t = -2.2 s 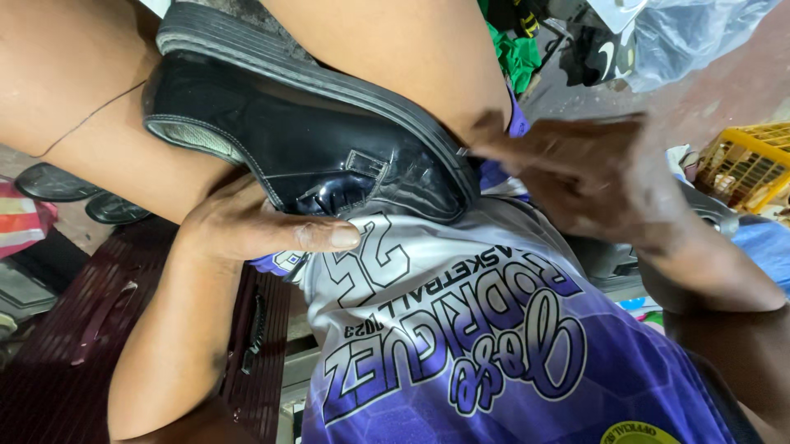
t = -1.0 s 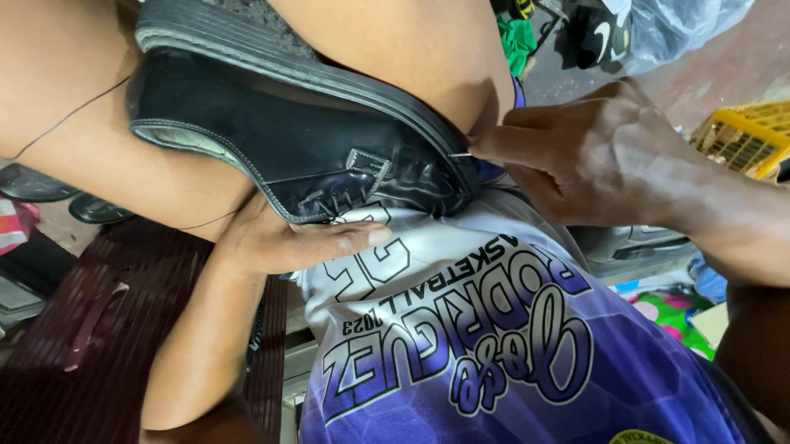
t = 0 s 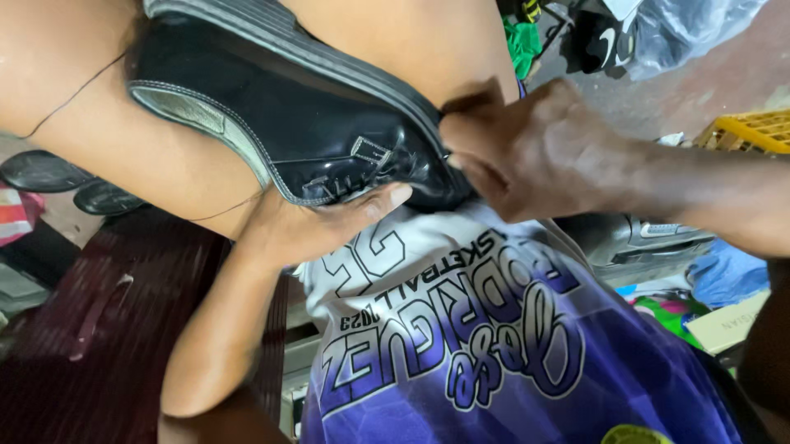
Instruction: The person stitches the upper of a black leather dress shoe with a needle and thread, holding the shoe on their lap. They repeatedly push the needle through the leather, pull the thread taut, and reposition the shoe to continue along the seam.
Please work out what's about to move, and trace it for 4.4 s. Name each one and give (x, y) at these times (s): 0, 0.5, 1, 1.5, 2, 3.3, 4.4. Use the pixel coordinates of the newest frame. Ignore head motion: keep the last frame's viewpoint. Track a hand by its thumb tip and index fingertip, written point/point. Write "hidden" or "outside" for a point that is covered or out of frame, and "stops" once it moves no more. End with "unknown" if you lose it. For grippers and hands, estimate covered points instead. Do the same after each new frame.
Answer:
black leather dress shoe: (296, 109) (325, 106) (328, 101) (306, 98) (317, 129) (325, 111) (333, 102)
stitching awl needle: (449, 155) (504, 135) (498, 138) (477, 143) hidden (520, 135) (606, 148)
black sewing thread: (77, 91) (81, 88) (58, 95) hidden hidden (95, 79) (144, 76)
left hand: (395, 200)/(393, 178) (109, 208)/(90, 228) (207, 239)/(210, 239) (318, 162)/(330, 129) outside (374, 101)/(384, 78) (492, 145)/(495, 134)
right hand: (470, 163)/(479, 153) (484, 144)/(499, 133) (498, 144)/(504, 132) (498, 157)/(503, 125) (529, 183)/(515, 149) (521, 162)/(559, 106) (555, 232)/(543, 148)

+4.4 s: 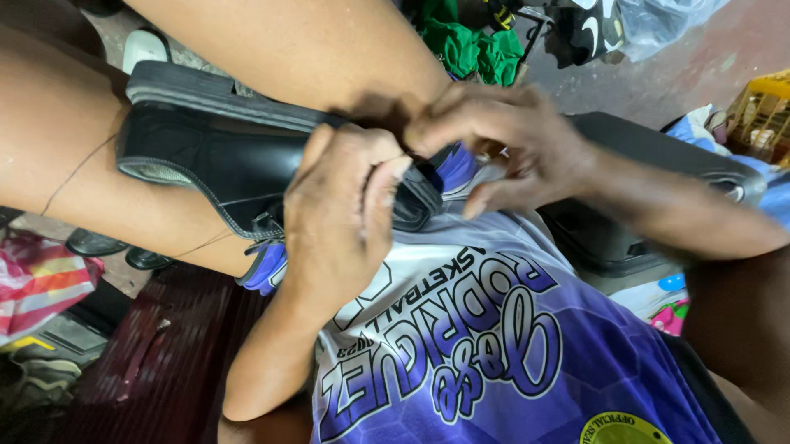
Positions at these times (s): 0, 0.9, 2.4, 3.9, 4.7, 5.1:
black leather dress shoe: (247, 154) (238, 154) (246, 158) (287, 147) stops
stitching awl needle: (488, 150) (493, 156) hidden (443, 158) (445, 164) (440, 118)
black sewing thread: (80, 166) (85, 171) (85, 169) (131, 127) (114, 143) (109, 152)
left hand: (394, 164)/(390, 155) (375, 167)/(383, 109) (446, 205)/(376, 65) (46, 280)/(52, 310) (272, 201)/(289, 176) (277, 194)/(287, 181)
right hand: (459, 229)/(438, 159) (452, 181)/(459, 182) (572, 86)/(544, 79) (403, 203)/(401, 139) (437, 223)/(419, 107) (431, 144)/(438, 120)

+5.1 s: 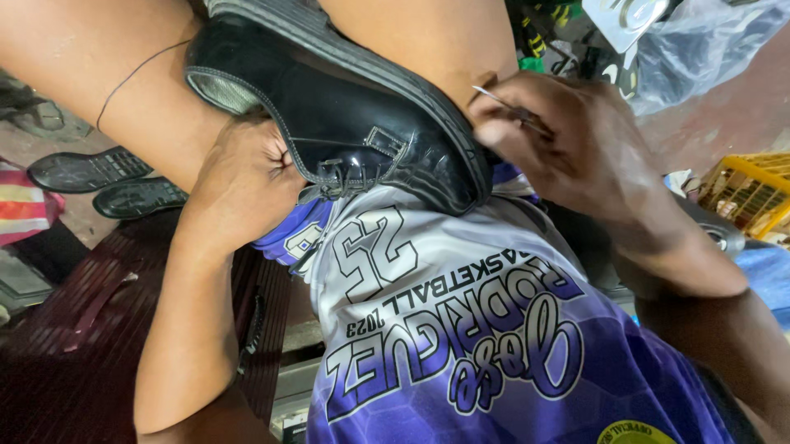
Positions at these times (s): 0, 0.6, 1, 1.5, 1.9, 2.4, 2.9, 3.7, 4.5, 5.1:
black leather dress shoe: (339, 109) (337, 107) (341, 101) (336, 108) (332, 108) (310, 81) (338, 113) (335, 115) stops
stitching awl needle: (509, 109) (479, 123) (497, 72) (571, 65) (576, 57) (583, 46) (592, 34) (474, 157) (471, 163) (475, 168)
black sewing thread: (136, 72) (136, 69) (132, 68) (134, 69) (136, 68) (108, 88) (130, 74) (144, 79) stops
left hand: (311, 157)/(324, 145) (315, 159)/(329, 154) (325, 155)/(341, 142) (319, 170)/(337, 140) (341, 162)/(346, 133) (310, 167)/(302, 170) (348, 218)/(369, 167) (369, 214)/(382, 165) (380, 226)/(389, 191) (411, 212)/(409, 174)
right hand: (496, 132)/(502, 111) (474, 123)/(496, 138) (494, 105)/(496, 121) (521, 151)/(537, 134) (476, 146)/(497, 162) (422, 108)/(454, 119) (609, 67)/(578, 38) (522, 189)/(490, 153) (517, 169)/(491, 157) (522, 169)/(506, 168)

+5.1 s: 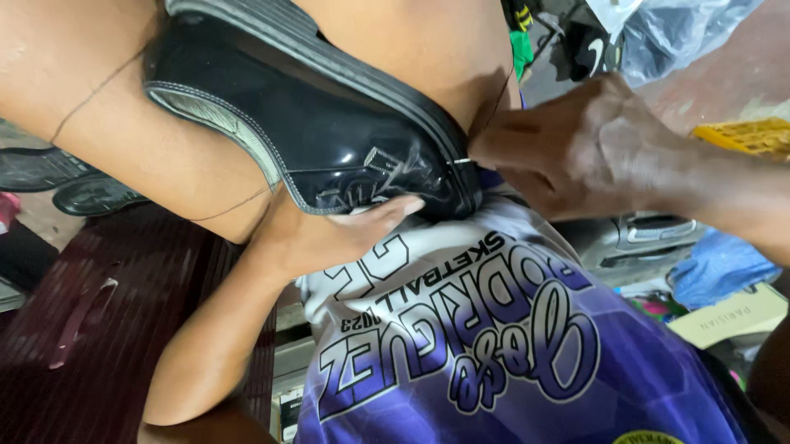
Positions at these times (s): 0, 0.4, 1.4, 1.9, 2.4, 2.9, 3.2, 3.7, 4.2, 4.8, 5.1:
black leather dress shoe: (315, 113) (312, 106) (339, 99) (337, 117) (288, 115) (304, 122) (324, 101) (334, 104) (329, 110) (340, 102) (342, 97)
stitching awl needle: (464, 162) (454, 162) (521, 124) hidden hidden hidden (478, 157) (482, 151) (573, 113) (579, 134) (561, 160)
black sewing thread: (96, 90) (96, 90) (82, 84) (340, 53) (459, 38) (290, 57) (96, 79) (104, 73) (110, 86) (121, 81) (142, 86)
left hand: (399, 207)/(395, 168) (365, 127)/(374, 147) (276, 213)/(245, 190) (237, 160)/(246, 161) (317, 63)/(318, 60) (353, 72)/(354, 64) (371, 124)/(373, 111) (364, 143)/(368, 126) (346, 167)/(353, 141) (524, 170)/(524, 142) (488, 159)/(490, 147)
right hand: (511, 161)/(495, 162) (496, 156)/(480, 138) (487, 135)/(510, 124) (489, 157)/(491, 141) (491, 179)/(487, 146) (499, 176)/(488, 148) (515, 168)/(504, 157) (514, 153)/(514, 130) (546, 149)/(620, 93) (534, 158)/(612, 116) (519, 217)/(520, 147)

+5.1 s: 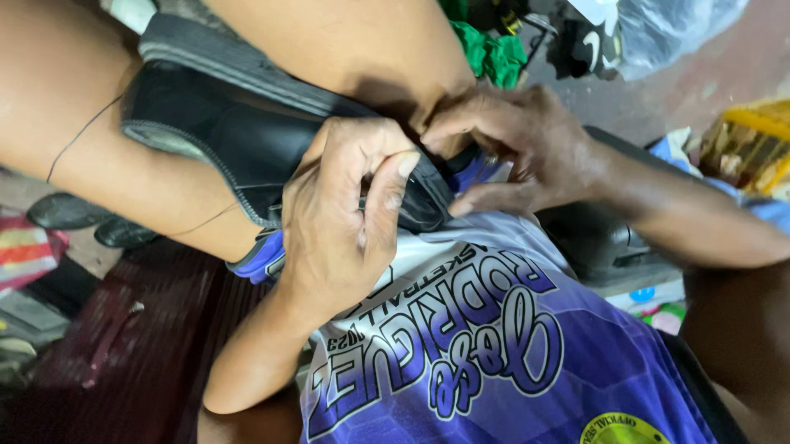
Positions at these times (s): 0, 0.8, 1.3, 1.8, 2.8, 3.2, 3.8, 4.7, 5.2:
black leather dress shoe: (259, 123) (258, 134) (258, 136) (307, 128) (291, 129) (295, 130) (290, 137) (271, 115) (297, 131)
stitching awl needle: (494, 158) (460, 175) (443, 184) (480, 145) (450, 141) (446, 144) (449, 155) (470, 89) (488, 36)
black sewing thread: (81, 133) (84, 132) (81, 136) (112, 113) (119, 110) (100, 120) (93, 128) (93, 151) (78, 142)
left hand: (407, 164)/(404, 152) (458, 224)/(397, 58) (461, 209)/(418, 61) (259, 234)/(248, 243) (57, 245)/(32, 242) (283, 194)/(300, 172) (303, 187)/(306, 176) (291, 196)/(291, 194) (325, 243)/(322, 179)
right hand: (461, 215)/(457, 149) (516, 75)/(497, 75) (491, 164)/(477, 144) (460, 205)/(469, 108) (411, 182)/(414, 112) (408, 192)/(411, 115) (442, 198)/(453, 143) (367, 119)/(403, 135) (485, 105)/(467, 95)

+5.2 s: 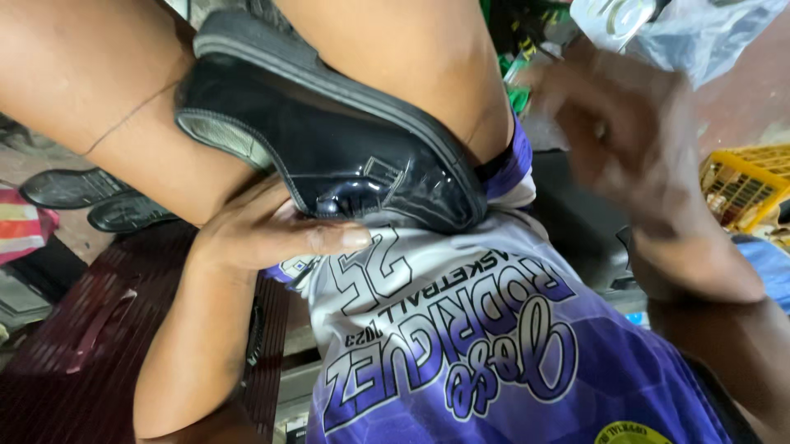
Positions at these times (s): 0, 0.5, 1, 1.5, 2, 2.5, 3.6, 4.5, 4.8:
black leather dress shoe: (333, 130) (330, 136) (324, 130) (327, 136) (318, 136) (318, 137) (351, 143) (330, 145) (330, 148)
stitching awl needle: (549, 53) (453, 164) (450, 157) (455, 162) (447, 175) hidden (487, 155) (460, 166) (459, 167)
black sewing thread: (130, 117) (141, 119) (141, 119) (141, 119) (141, 119) (141, 119) (135, 128) (146, 117) (147, 117)
left hand: (352, 244)/(350, 179) (370, 233)/(376, 195) (381, 233)/(384, 196) (375, 237)/(379, 207) (418, 208)/(393, 196) (420, 201)/(389, 186) (210, 215)/(238, 224) (372, 183)/(376, 167) (373, 183)/(377, 167)
right hand: (537, 119)/(522, 108) (508, 189)/(474, 162) (491, 195)/(483, 152) (508, 160)/(478, 154) (496, 172)/(483, 176) (480, 173)/(473, 166) (494, 156)/(497, 149) (488, 169)/(489, 163) (484, 169)/(478, 166)

